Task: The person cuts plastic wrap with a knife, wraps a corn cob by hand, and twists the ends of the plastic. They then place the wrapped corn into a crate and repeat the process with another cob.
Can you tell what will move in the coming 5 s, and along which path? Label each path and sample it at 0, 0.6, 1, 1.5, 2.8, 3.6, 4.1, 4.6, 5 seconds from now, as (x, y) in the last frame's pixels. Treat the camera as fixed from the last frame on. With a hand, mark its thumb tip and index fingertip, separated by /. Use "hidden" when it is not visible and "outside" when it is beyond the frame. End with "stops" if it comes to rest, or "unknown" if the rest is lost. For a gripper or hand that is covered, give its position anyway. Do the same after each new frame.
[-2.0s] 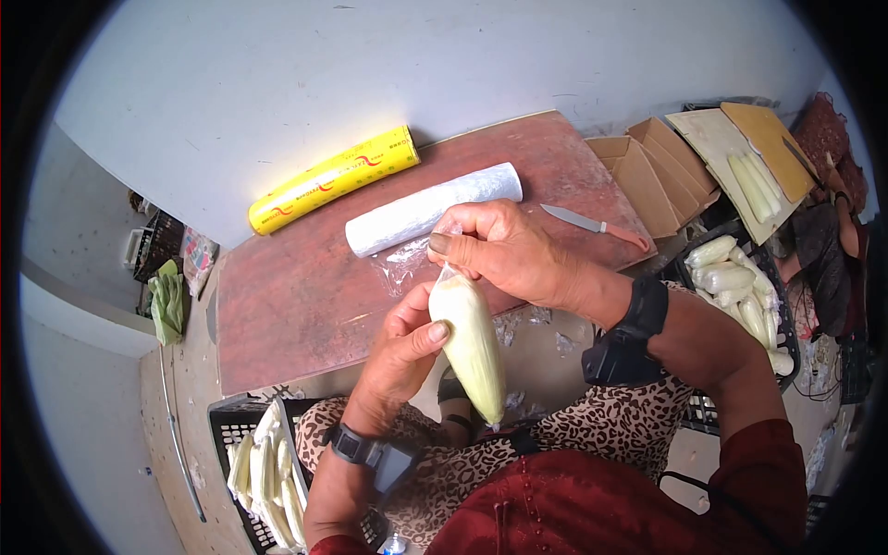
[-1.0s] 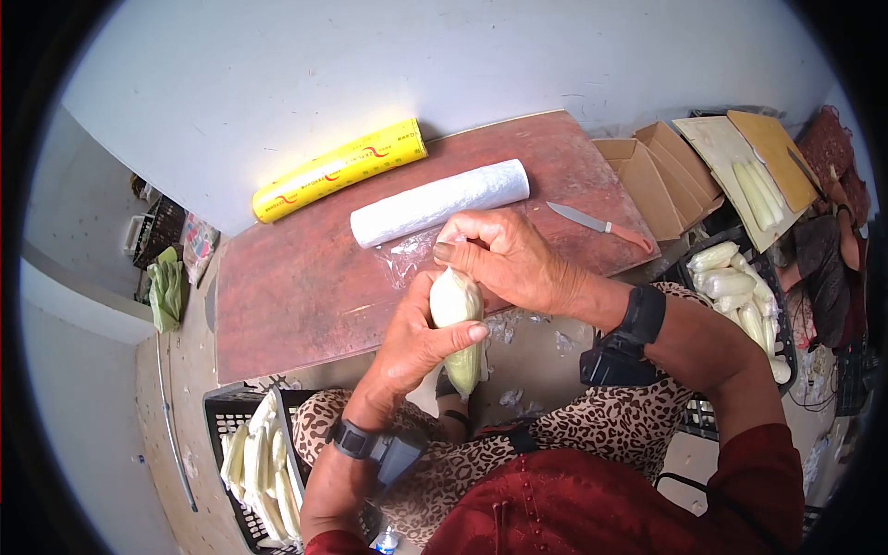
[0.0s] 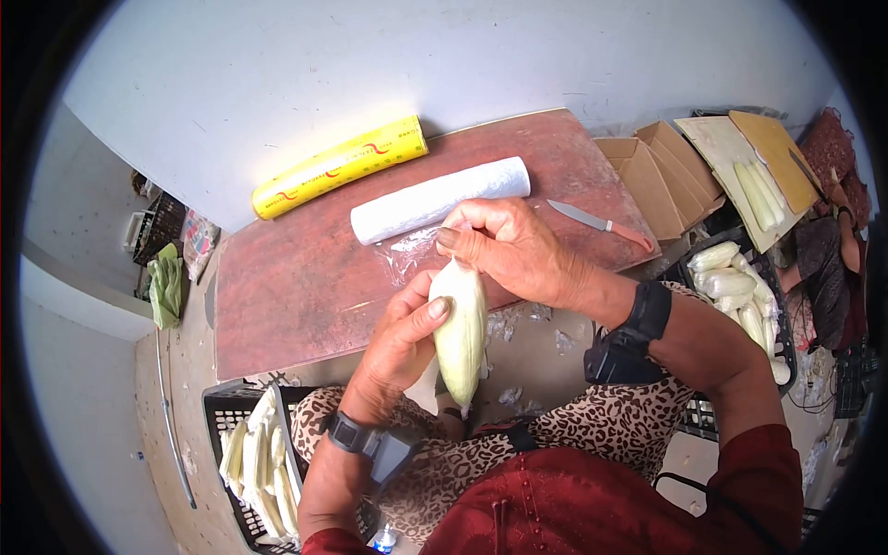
plastic-wrapped corn cob: (459, 330) (441, 317) (452, 313) (468, 313) (468, 340) (453, 342) (447, 343) (445, 350) (452, 351)
left hand: (441, 303)/(462, 273) (478, 303)/(451, 277) (471, 302)/(457, 265) (423, 274)/(448, 267) (462, 298)/(471, 276) (452, 293)/(472, 297) (441, 288)/(465, 294) (443, 300)/(464, 306) (440, 295)/(464, 299)
right hand: (438, 235)/(453, 255) (443, 221)/(448, 241) (439, 216)/(443, 240) (445, 215)/(451, 240) (434, 254)/(446, 268) (438, 262)/(447, 269) (438, 247)/(447, 252) (451, 224)/(446, 224) (444, 283)/(416, 276)

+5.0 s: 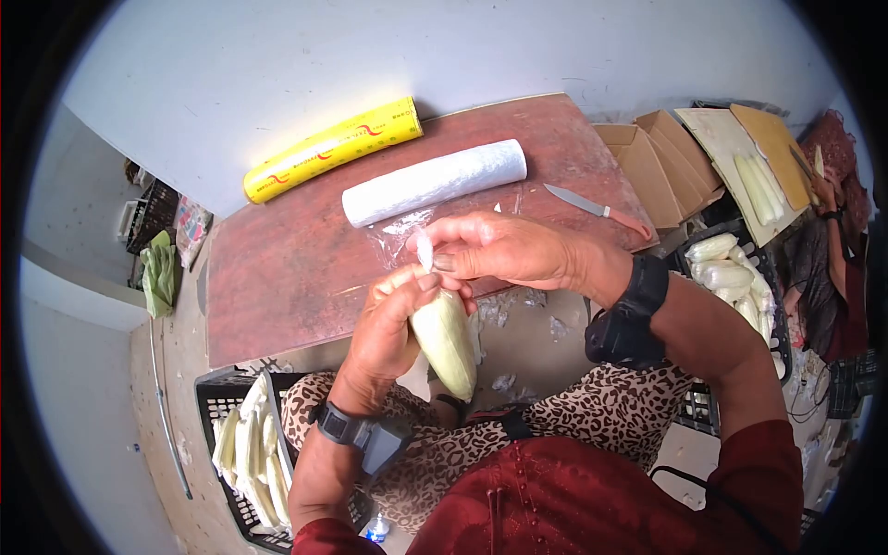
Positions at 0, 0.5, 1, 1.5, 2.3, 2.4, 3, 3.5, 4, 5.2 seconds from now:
plastic-wrapped corn cob: (444, 337) (447, 339) (452, 325) (454, 309) (467, 317) (468, 320) (469, 321) (458, 324) stops
left hand: (431, 278)/(457, 283) (430, 276)/(458, 289) (414, 264)/(457, 259) (438, 281)/(445, 249) (473, 298)/(468, 254) (473, 304)/(473, 266) (477, 303)/(475, 272) (477, 300)/(480, 279) stops
right hand: (436, 265)/(406, 259) (421, 253)/(413, 274) (423, 237)/(417, 256) (425, 228)/(437, 250) (431, 251)/(439, 260) (431, 253)/(446, 264) (432, 261)/(438, 267) (430, 257)/(446, 267) (430, 259)/(438, 267) (430, 257)/(438, 266)

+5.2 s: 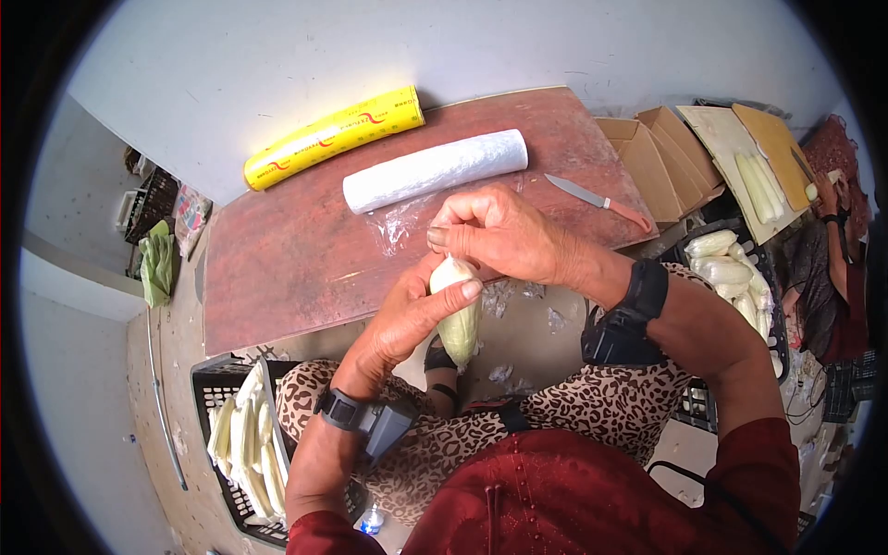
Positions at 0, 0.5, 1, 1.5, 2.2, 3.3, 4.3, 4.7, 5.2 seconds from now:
plastic-wrapped corn cob: (457, 308) (481, 267) (480, 265) (452, 277) (446, 284) (462, 276) (448, 297) (448, 328) (473, 337)
left hand: (479, 284)/(479, 264) (460, 263)/(459, 233) (456, 261)/(462, 215) (450, 262)/(453, 223) (414, 246)/(455, 233) (426, 239)/(468, 224) (438, 248)/(458, 238) (451, 286)/(455, 283) (474, 296)/(478, 293)
right hand: (431, 238)/(438, 248) (444, 183)/(450, 205) (441, 171)/(429, 197) (433, 163)/(428, 189) (421, 160)/(417, 184) (421, 150)/(420, 174) (427, 175)/(431, 193) (444, 239)/(456, 244) (460, 253)/(471, 254)

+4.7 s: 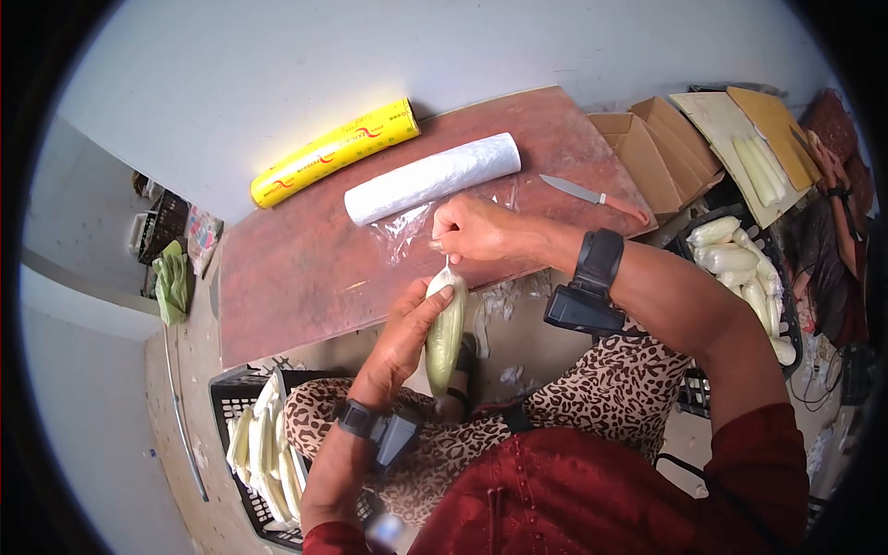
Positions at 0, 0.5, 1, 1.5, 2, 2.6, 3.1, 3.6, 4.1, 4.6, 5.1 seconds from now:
plastic-wrapped corn cob: (445, 330) (475, 338) stops
knife with orange handle: (597, 197) (597, 197) (597, 197) (597, 197) (597, 197) (586, 196) (599, 203) (550, 206) (490, 263) (472, 276) (476, 278)
left hand: (446, 290)/(452, 286) (473, 298)/(477, 296) (466, 306)/(471, 306) (461, 291)/(474, 299) (461, 288)/(474, 300) stops
right hand: (437, 246)/(449, 249) (458, 258)/(468, 258) (450, 276)/(459, 271) (453, 273)/(454, 267) (494, 205)/(503, 201) (587, 193)/(598, 181) (611, 215)/(619, 210) (557, 211)/(565, 209) (502, 268)/(506, 265) (489, 284)/(490, 270) (496, 288)/(494, 274)

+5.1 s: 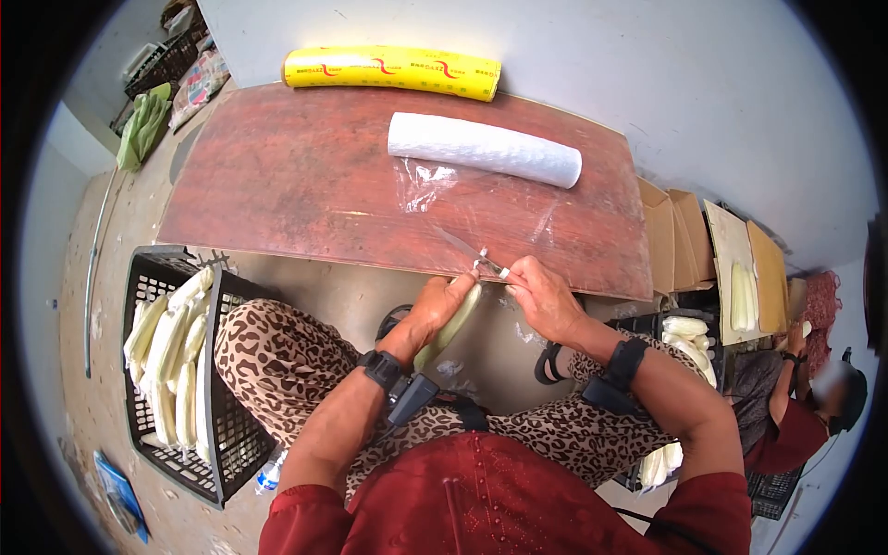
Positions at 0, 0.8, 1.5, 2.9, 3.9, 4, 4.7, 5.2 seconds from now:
plastic-wrapped corn cob: (452, 323) (451, 323) (450, 324) (449, 328) (439, 335) (442, 351) (469, 352) (495, 357)
knife with orange handle: (498, 269) (493, 271) (493, 275) (504, 284) (518, 293) (523, 293) (614, 241) (627, 244)
left hand: (470, 272)/(464, 292) (473, 273)/(469, 290) (470, 275)/(464, 284) (474, 276)/(463, 285) (466, 300)/(443, 297) (467, 318)/(444, 310) (493, 310)/(494, 312) (517, 352)/(519, 321)
right hand: (512, 288)/(518, 274) (509, 288)/(514, 274) (513, 292)/(515, 283) (516, 300)/(525, 294) (539, 310)/(540, 302) (542, 308)/(543, 301) (609, 260)/(616, 249) (519, 298)/(499, 276)

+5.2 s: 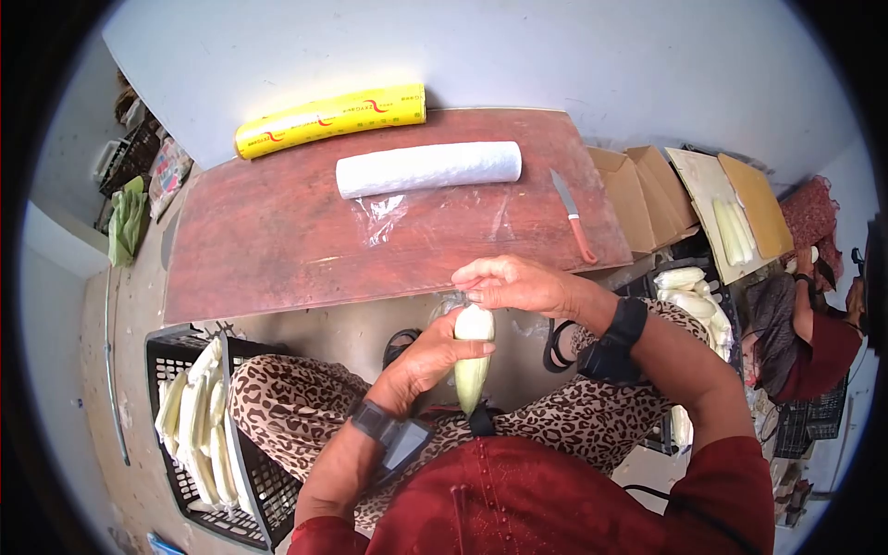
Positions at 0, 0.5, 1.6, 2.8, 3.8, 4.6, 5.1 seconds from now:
plastic-wrapped corn cob: (472, 357) (469, 354) (470, 357) (472, 355) (465, 334) (459, 313) (460, 330)
left hand: (492, 347)/(491, 318) (489, 345)/(487, 317) (479, 347)/(490, 319) (478, 341)/(490, 321) (482, 330)/(468, 291) (484, 338)/(459, 287) (487, 337)/(464, 273)
right hand: (473, 297)/(458, 282) (466, 299)/(454, 286) (469, 304)/(453, 305) (460, 300)/(458, 296) (462, 271)/(477, 266) (468, 297)/(487, 288) (455, 283)/(479, 288)

